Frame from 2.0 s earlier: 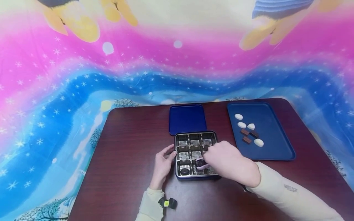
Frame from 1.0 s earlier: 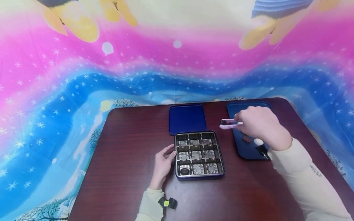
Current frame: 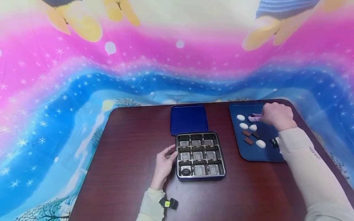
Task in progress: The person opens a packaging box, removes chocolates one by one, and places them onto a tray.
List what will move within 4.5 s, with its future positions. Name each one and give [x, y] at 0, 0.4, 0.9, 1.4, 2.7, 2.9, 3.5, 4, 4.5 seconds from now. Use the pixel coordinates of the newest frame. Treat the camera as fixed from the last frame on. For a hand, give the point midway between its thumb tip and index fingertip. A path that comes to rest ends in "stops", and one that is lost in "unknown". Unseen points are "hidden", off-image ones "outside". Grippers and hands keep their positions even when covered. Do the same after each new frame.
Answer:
pink tongs: [257, 117] [256, 119] [257, 115] [237, 109] [191, 169] [191, 169] [185, 169] hidden hidden
right hand: [264, 121] [263, 122] [263, 119] [243, 114] [201, 169] [201, 169] [196, 172] [190, 172] [189, 171]

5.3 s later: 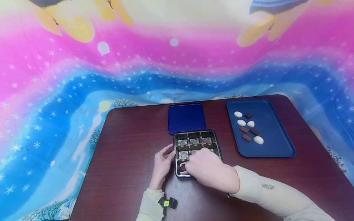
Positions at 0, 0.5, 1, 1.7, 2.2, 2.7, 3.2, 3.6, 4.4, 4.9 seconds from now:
pink tongs: [184, 168] [192, 157] [211, 140] [236, 126] [248, 122] [263, 120] [268, 125] [267, 128] [267, 124] [248, 120]
round dark chocolate: [183, 169] [188, 157] [206, 139] [229, 125] [242, 120] [257, 117] [263, 123] [261, 127] stops
right hand: [196, 169] [207, 160] [223, 143] [244, 133] [256, 128] [267, 125] [275, 130] [270, 133] [272, 130] [255, 126]

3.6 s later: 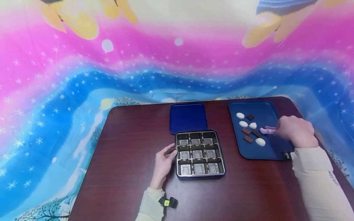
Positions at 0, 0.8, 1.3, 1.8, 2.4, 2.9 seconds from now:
pink tongs: [269, 130] [270, 126] [250, 122] [232, 136] [230, 143] [229, 145]
right hand: [273, 135] [275, 132] [258, 128] [237, 142] [233, 153] [233, 154]

